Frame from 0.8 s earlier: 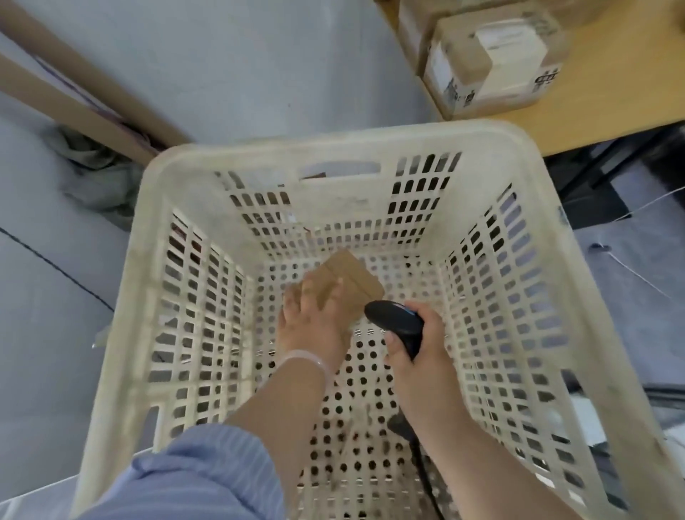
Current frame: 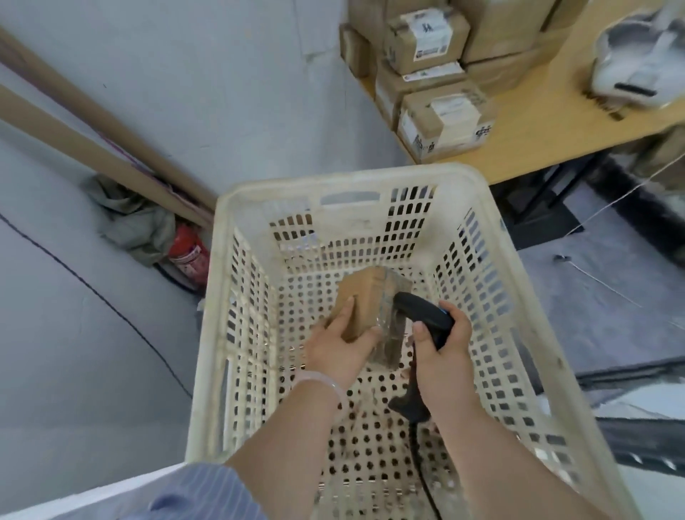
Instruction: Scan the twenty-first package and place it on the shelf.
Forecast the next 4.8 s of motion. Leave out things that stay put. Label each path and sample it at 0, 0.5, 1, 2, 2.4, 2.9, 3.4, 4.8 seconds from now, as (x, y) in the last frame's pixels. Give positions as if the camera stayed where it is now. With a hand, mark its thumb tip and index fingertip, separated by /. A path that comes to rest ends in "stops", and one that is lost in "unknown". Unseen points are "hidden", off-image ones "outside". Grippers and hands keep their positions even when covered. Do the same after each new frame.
small taped cardboard package with white label: (370, 314) (395, 376) outside hidden hidden hidden hidden hidden
black corded barcode scanner: (426, 338) (484, 478) hidden hidden hidden hidden hidden hidden
left hand: (379, 326)/(351, 295) (430, 419)/(370, 308) outside/(603, 495) unknown
right hand: (419, 321)/(437, 301) (468, 423)/(540, 424) unknown

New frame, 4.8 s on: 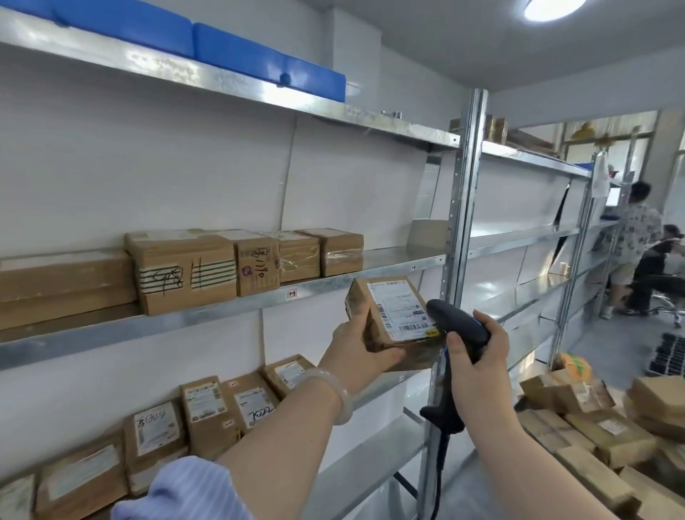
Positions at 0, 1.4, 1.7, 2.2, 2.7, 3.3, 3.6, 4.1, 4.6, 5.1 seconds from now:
small taped cardboard package with white label: (394, 321) (383, 251) (380, 248) (378, 248) (378, 248) hidden hidden hidden hidden hidden
black corded barcode scanner: (460, 343) (414, 246) (406, 245) (408, 244) (356, 331) outside outside outside outside outside
left hand: (403, 348)/(375, 288) (381, 251)/(362, 236) (383, 263)/(365, 241) (379, 265)/(361, 243) (309, 356)/(286, 326) outside outside outside outside outside
right hand: (452, 334)/(471, 314) (409, 241)/(416, 228) (401, 240)/(408, 228) (402, 243)/(411, 229) (344, 338)/(354, 313) outside outside outside outside outside

